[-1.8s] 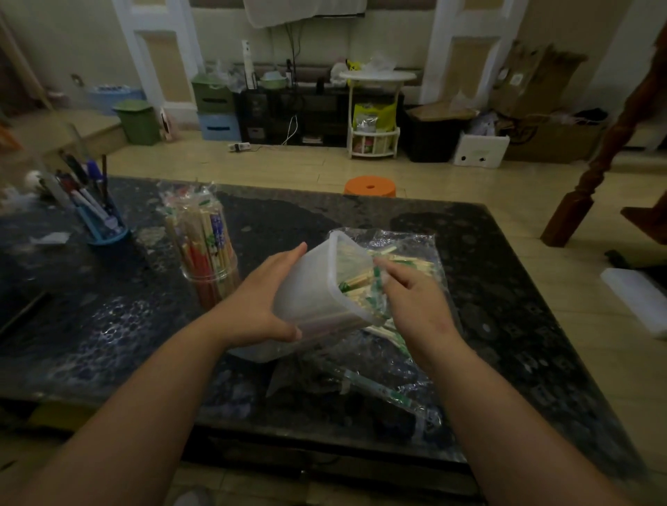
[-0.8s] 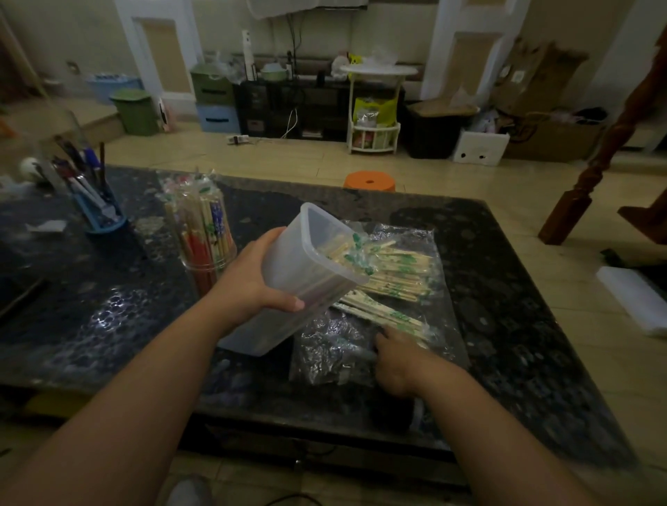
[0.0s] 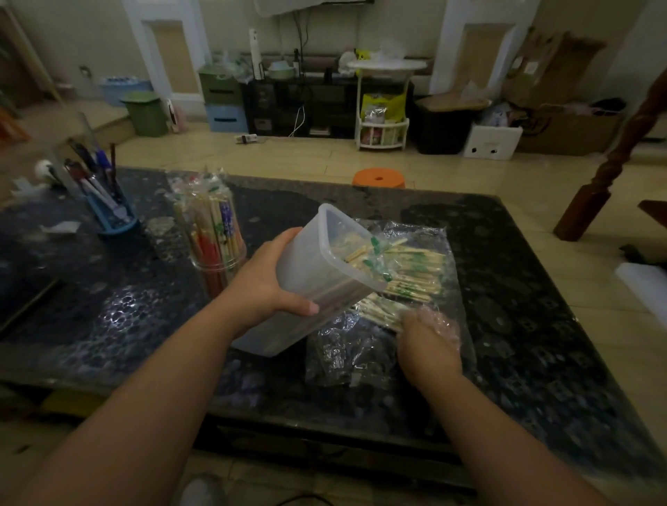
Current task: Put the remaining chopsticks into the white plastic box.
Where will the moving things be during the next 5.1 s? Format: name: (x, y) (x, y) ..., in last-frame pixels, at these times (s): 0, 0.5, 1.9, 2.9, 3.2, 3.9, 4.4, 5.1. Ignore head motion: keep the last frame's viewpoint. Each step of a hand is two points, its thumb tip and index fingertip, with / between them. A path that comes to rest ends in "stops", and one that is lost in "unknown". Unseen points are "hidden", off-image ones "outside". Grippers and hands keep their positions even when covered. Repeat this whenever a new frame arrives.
bunch of wrapped chopsticks: (391, 314) (392, 315) (428, 284) (447, 246) (427, 253) (377, 261) hidden hidden
left hand: (323, 311)/(309, 229) (323, 312)/(311, 229) (318, 308)/(305, 227) (323, 322)/(317, 234) (325, 325)/(322, 237) (325, 323)/(319, 235) (322, 315)/(314, 230) (321, 316)/(313, 232)
right hand: (407, 333)/(401, 317) (402, 329)/(398, 323) (398, 246)/(409, 238) (397, 244)/(395, 250) (382, 250)/(392, 248) (395, 257)/(391, 255) (389, 344)/(379, 363) (403, 337)/(410, 296)

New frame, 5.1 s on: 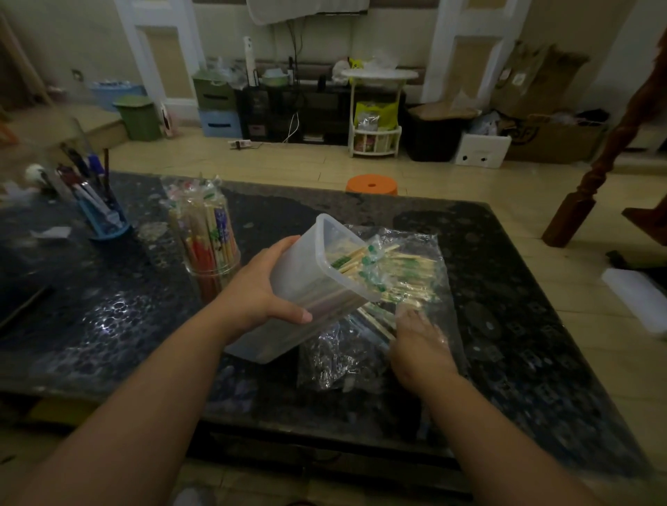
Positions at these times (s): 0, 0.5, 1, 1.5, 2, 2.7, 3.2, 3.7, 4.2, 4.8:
bunch of wrapped chopsticks: (384, 324) (385, 329) (393, 354) (401, 320) (415, 269) (457, 253) (431, 255) (400, 263) (368, 270) hidden
right hand: (395, 342)/(402, 301) (393, 343)/(393, 333) (365, 358)/(373, 354) (384, 330)/(405, 324) (391, 262)/(416, 259) (404, 240)/(404, 247) (397, 248)/(386, 244) (396, 250)/(412, 229) (408, 229)/(400, 225) (391, 282)/(387, 295)

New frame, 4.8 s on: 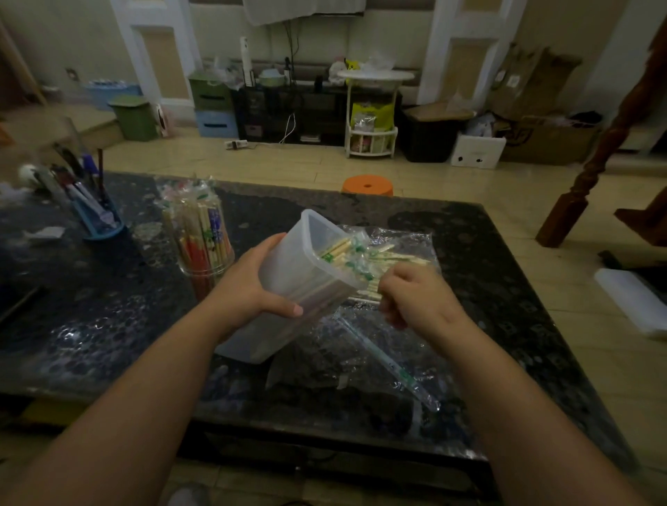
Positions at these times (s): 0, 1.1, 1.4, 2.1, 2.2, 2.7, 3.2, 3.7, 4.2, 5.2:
bunch of wrapped chopsticks: hidden (380, 296) (381, 301) (377, 333) (379, 339) (358, 358) (386, 278) (458, 258) (418, 257) (357, 265)
right hand: (384, 282)/(380, 295) (379, 319)/(378, 279) (369, 316)/(373, 286) (371, 330)/(364, 311) (371, 337)/(363, 313) (334, 363)/(350, 347) (374, 273)/(390, 268) (429, 217)/(408, 236) (375, 244)/(390, 240) (379, 254)/(380, 248)

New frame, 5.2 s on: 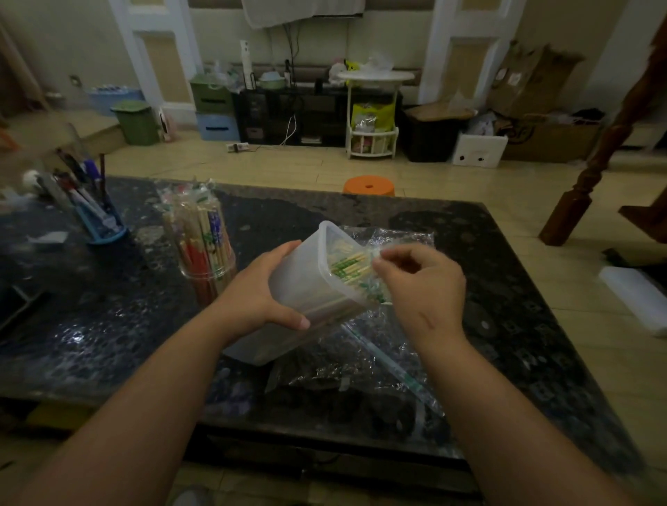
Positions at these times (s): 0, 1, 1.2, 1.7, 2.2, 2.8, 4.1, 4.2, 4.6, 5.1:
bunch of wrapped chopsticks: hidden (395, 302) (395, 302) (392, 301) (389, 320) (401, 341) (448, 281) (449, 268) (449, 252) (387, 262)
left hand: (313, 326)/(304, 241) (306, 315)/(290, 236) (305, 312)/(290, 235) (305, 309)/(293, 234) (307, 311)/(296, 235) (308, 315)/(296, 237) (306, 320)/(299, 236) (307, 322)/(300, 237) (308, 322)/(304, 238) (310, 329)/(304, 241)
right hand: (379, 255)/(380, 248) (381, 371)/(381, 353) (377, 346)/(383, 307) (371, 312)/(383, 281) (371, 311)/(369, 303) (369, 335)/(367, 320) (404, 243)/(400, 235) (422, 232)/(406, 228) (418, 237)/(407, 244) (373, 262)/(378, 244)

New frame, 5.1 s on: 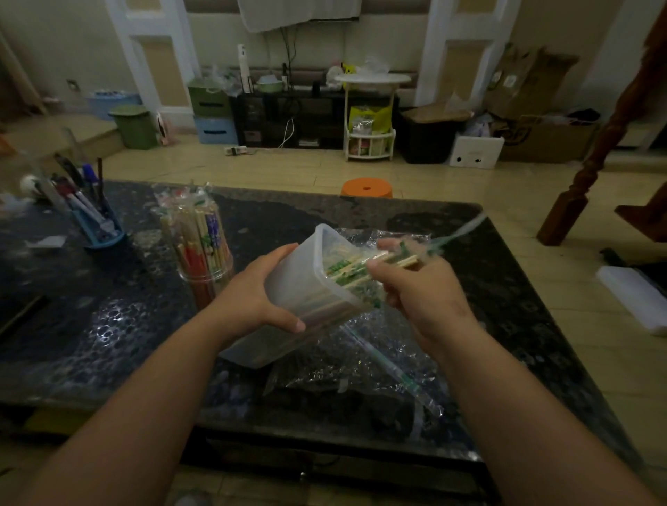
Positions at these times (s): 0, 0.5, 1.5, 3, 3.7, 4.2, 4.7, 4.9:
translucent white plastic box: (298, 296) (299, 296) (302, 300) (310, 309) (305, 302) (296, 295) stops
bunch of wrapped chopsticks: (384, 264) (355, 271) (350, 276) (356, 286) hidden hidden hidden hidden
left hand: (307, 331)/(302, 244) (307, 330)/(301, 245) (309, 334)/(304, 248) (316, 342)/(316, 254) (313, 330)/(303, 246) (309, 316)/(287, 241) (309, 311)/(291, 238) (312, 311)/(292, 239)
right hand: (370, 264)/(374, 246) (378, 254)/(381, 248) (360, 270)/(372, 270) (353, 306)/(353, 292) (394, 256)/(390, 240) (385, 384)/(389, 387) (396, 347)/(391, 328) (372, 330)/(360, 321)

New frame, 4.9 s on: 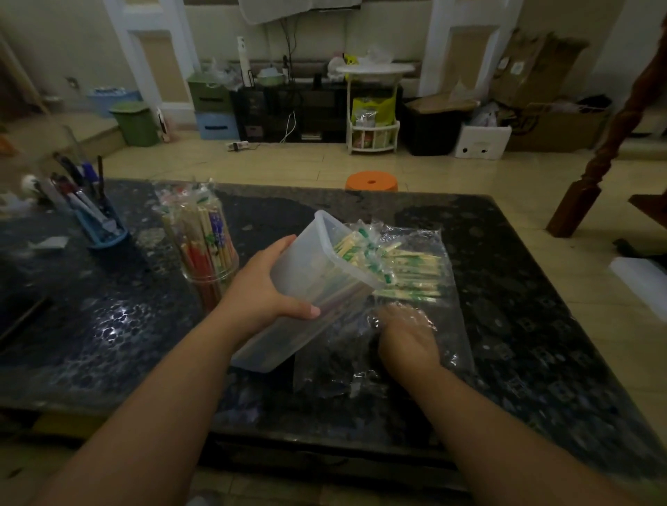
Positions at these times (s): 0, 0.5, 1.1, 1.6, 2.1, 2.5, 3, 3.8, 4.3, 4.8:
translucent white plastic box: (307, 291) (310, 290) (312, 290) (313, 294) (310, 295) (304, 291) (307, 295) (318, 307) stops
bunch of wrapped chopsticks: (409, 294) (408, 295) (402, 306) (403, 333) (401, 361) (396, 329) (416, 261) (440, 252) (468, 249) (405, 275)
clear and green chopstick wrapper: hidden hidden hidden hidden hidden hidden hidden (392, 257) (463, 208) (419, 231)
left hand: (323, 313)/(300, 236) (322, 311)/(302, 236) (324, 314)/(304, 237) (327, 317)/(307, 238) (325, 317)/(302, 238) (321, 312)/(297, 236) (320, 324)/(302, 240) (323, 344)/(323, 250) (326, 347)/(330, 255) (323, 344)/(325, 251)
right hand: (384, 330)/(371, 320) (381, 311)/(386, 290) (371, 312)/(380, 295) (372, 318)/(375, 311) (388, 358)/(382, 350) (363, 339)/(382, 331) (416, 238)/(420, 234) (395, 240)/(393, 249) (446, 221)/(439, 238) (412, 243)/(428, 236)

